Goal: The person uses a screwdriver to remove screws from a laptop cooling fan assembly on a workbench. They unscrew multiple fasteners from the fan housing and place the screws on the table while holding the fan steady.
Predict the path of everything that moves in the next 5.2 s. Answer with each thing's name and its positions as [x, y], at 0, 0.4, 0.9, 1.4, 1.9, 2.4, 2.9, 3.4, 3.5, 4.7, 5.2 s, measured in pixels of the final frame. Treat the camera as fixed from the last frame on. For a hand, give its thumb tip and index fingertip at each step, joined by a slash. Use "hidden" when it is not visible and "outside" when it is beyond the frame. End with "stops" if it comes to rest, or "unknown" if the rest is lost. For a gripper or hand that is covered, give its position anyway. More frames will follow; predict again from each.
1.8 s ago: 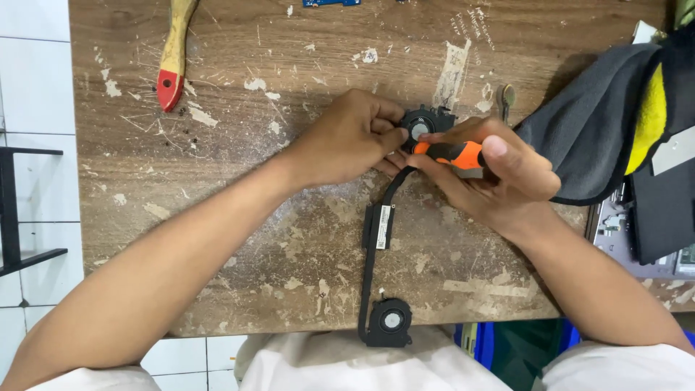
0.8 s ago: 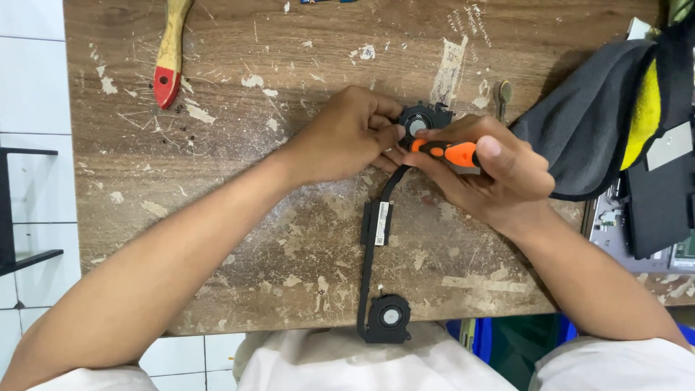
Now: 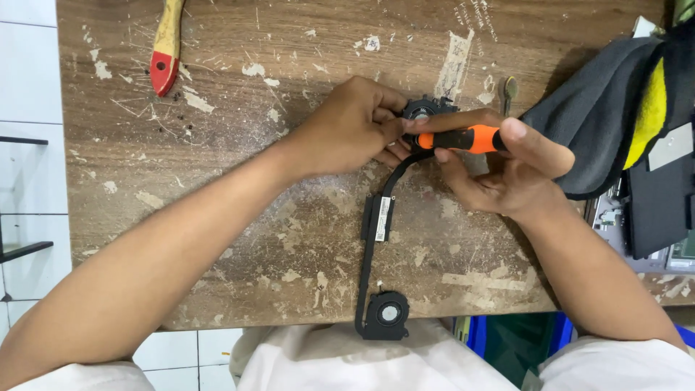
orange and black screwdriver: [462, 139] [455, 144] [456, 144] [454, 143] [489, 110] [509, 104] [506, 105] [511, 121] stops
left hand: [413, 131]/[422, 126] [406, 133]/[420, 137] [407, 131]/[420, 140] [404, 132]/[418, 137] [400, 119]/[428, 129] [405, 121]/[433, 129] [407, 131]/[432, 130] [414, 161]/[441, 129] stops
right hand: [442, 147]/[479, 109] [435, 147]/[506, 129] [424, 152]/[503, 134] [425, 150]/[503, 134] [474, 122]/[557, 82] [501, 116]/[555, 88] [499, 121]/[568, 89] [505, 130]/[496, 144] [506, 130]/[490, 133] [511, 130]/[492, 154] [512, 130]/[489, 146]

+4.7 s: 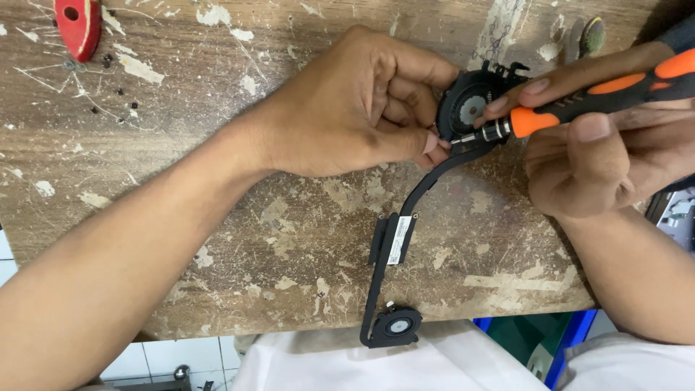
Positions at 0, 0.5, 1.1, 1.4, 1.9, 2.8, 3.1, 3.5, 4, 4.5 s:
orange and black screwdriver: [592, 100] [591, 102] [588, 114] [585, 118] [541, 171] [505, 152] [504, 147] [507, 152] [505, 156] [533, 140]
black laptop dual-fan and heat pipe assembly: [392, 238] [392, 238] [391, 237] [391, 236] [391, 221] [389, 216] stops
left hand: [436, 156]/[483, 116] [439, 159]/[483, 115] [432, 161]/[484, 111] [430, 155]/[483, 114] [430, 111]/[466, 108] [424, 94]/[439, 126] [419, 90]/[446, 116] [419, 89]/[442, 119] [420, 89]/[445, 120] [423, 89]/[448, 112]
right hand: [596, 114]/[555, 142] [599, 115]/[552, 131] [593, 129]/[540, 128] [585, 131]/[540, 127] [503, 169]/[485, 130] [475, 152]/[582, 175] [466, 133]/[618, 171] [464, 125]/[630, 189] [472, 138]/[598, 202] [501, 121]/[625, 198]

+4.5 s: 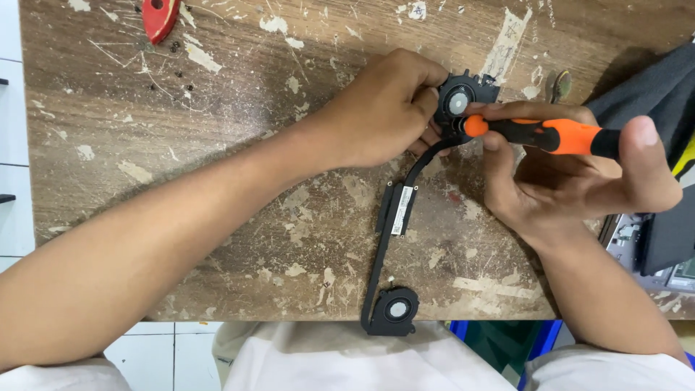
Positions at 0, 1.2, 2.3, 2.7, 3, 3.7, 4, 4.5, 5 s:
orange and black screwdriver: [538, 134] [502, 154] [496, 151] [513, 147] [504, 144] [499, 142] [520, 140] [511, 141] [507, 150]
left hand: [437, 105]/[455, 126] [434, 106]/[446, 138] [430, 106]/[438, 137] [433, 105]/[445, 133] [432, 102]/[452, 131] [438, 101]/[446, 129] [436, 102]/[451, 127] [434, 103]/[439, 136] [436, 99]/[443, 134]
right hand: [506, 127]/[609, 155] [464, 136]/[586, 175] [467, 137]/[569, 169] [473, 142]/[587, 168] [459, 136]/[586, 156] [450, 140]/[569, 147] [484, 129]/[618, 149] [526, 156]/[453, 121] [447, 142]/[581, 158]

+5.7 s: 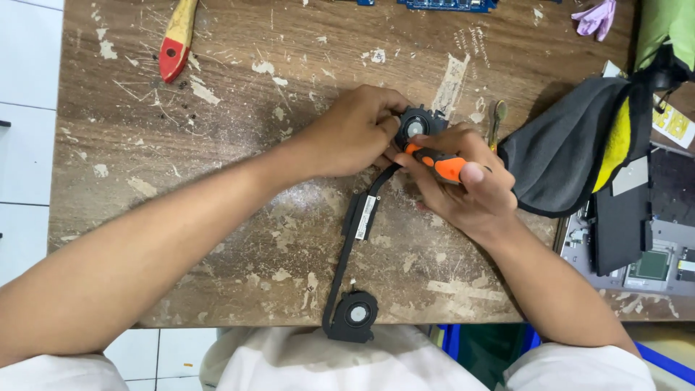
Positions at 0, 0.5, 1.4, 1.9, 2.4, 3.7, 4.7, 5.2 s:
orange and black screwdriver: [437, 162] [453, 160] [469, 151] [481, 150] [476, 152] [450, 169] [458, 169] [459, 166]
left hand: [393, 122]/[415, 123] [391, 125]/[412, 125] [395, 128]/[413, 125] [405, 134]/[417, 119] [400, 136]/[419, 125] [396, 151]/[412, 121] stops
right hand: [411, 161]/[462, 142] [418, 166]/[519, 162] [427, 156]/[539, 156] [504, 144]/[440, 151] [508, 149]/[435, 151] [420, 158]/[504, 149] [420, 162]/[512, 171] [416, 158]/[469, 148]

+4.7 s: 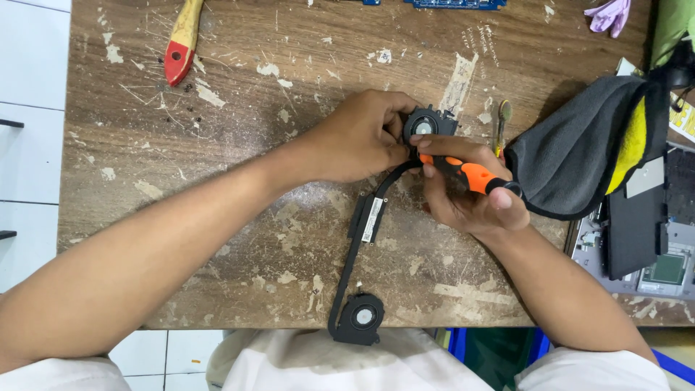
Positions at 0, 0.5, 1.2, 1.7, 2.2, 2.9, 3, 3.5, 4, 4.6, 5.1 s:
orange and black screwdriver: [465, 171] [465, 168] [456, 174] [468, 164] [505, 153] [605, 136] [616, 133] [586, 126] [558, 121] [545, 109] [539, 106]
black laptop dual-fan and heat pipe assembly: [367, 218] [367, 218] [367, 218] [366, 218] [369, 220] [343, 209] [335, 206] [330, 219] [326, 213] stops
left hand: [402, 154]/[424, 118] [405, 155]/[423, 117] [402, 157]/[422, 120] [404, 157]/[421, 120] [412, 160]/[431, 131] [410, 159]/[415, 146] [411, 164]/[417, 150] [407, 202]/[414, 163] [403, 232]/[404, 177] [403, 231]/[417, 178] [403, 230]/[418, 176]
right hand: [426, 163]/[520, 174] [422, 159]/[475, 150] [423, 167]/[442, 148] [422, 158]/[530, 164] [467, 150]/[578, 170] [564, 121]/outside [573, 115]/outside [536, 118]/[693, 127] [505, 122]/[640, 108] [497, 109]/[609, 87] [494, 109]/[591, 84]

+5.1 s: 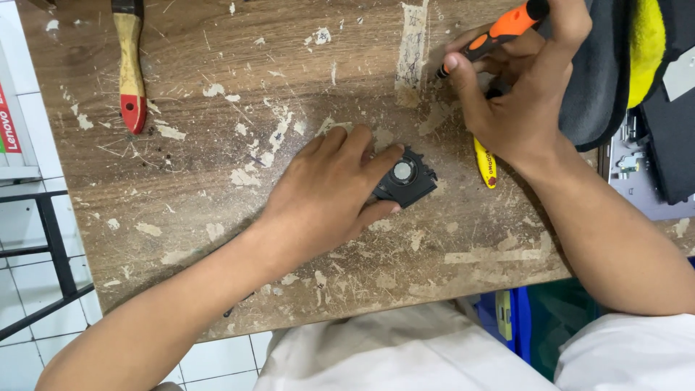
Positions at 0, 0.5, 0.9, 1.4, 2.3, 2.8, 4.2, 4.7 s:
orange and black screwdriver: [492, 36] [512, 69] [498, 77] [491, 83] [474, 107] [483, 108] [505, 88] [518, 81]
black laptop dual-fan and heat pipe assembly: [311, 211] [313, 209] [313, 209] [313, 209] [313, 209] [313, 209] [320, 224] [314, 240]
left hand: [393, 208]/[395, 149] [394, 158]/[393, 128] [402, 160]/[397, 138] [396, 153]/[393, 143] [379, 157]/[380, 162] [390, 157]/[394, 158] [386, 211]/[377, 158] [390, 206]/[400, 143]
right hand: [451, 54]/outside [457, 87]/[612, 31] [447, 102]/[583, 34] [444, 111]/[579, 45] [445, 108]/[446, 106] [447, 113]/[452, 106] [453, 108]/[627, 66] [477, 90]/[618, 46]

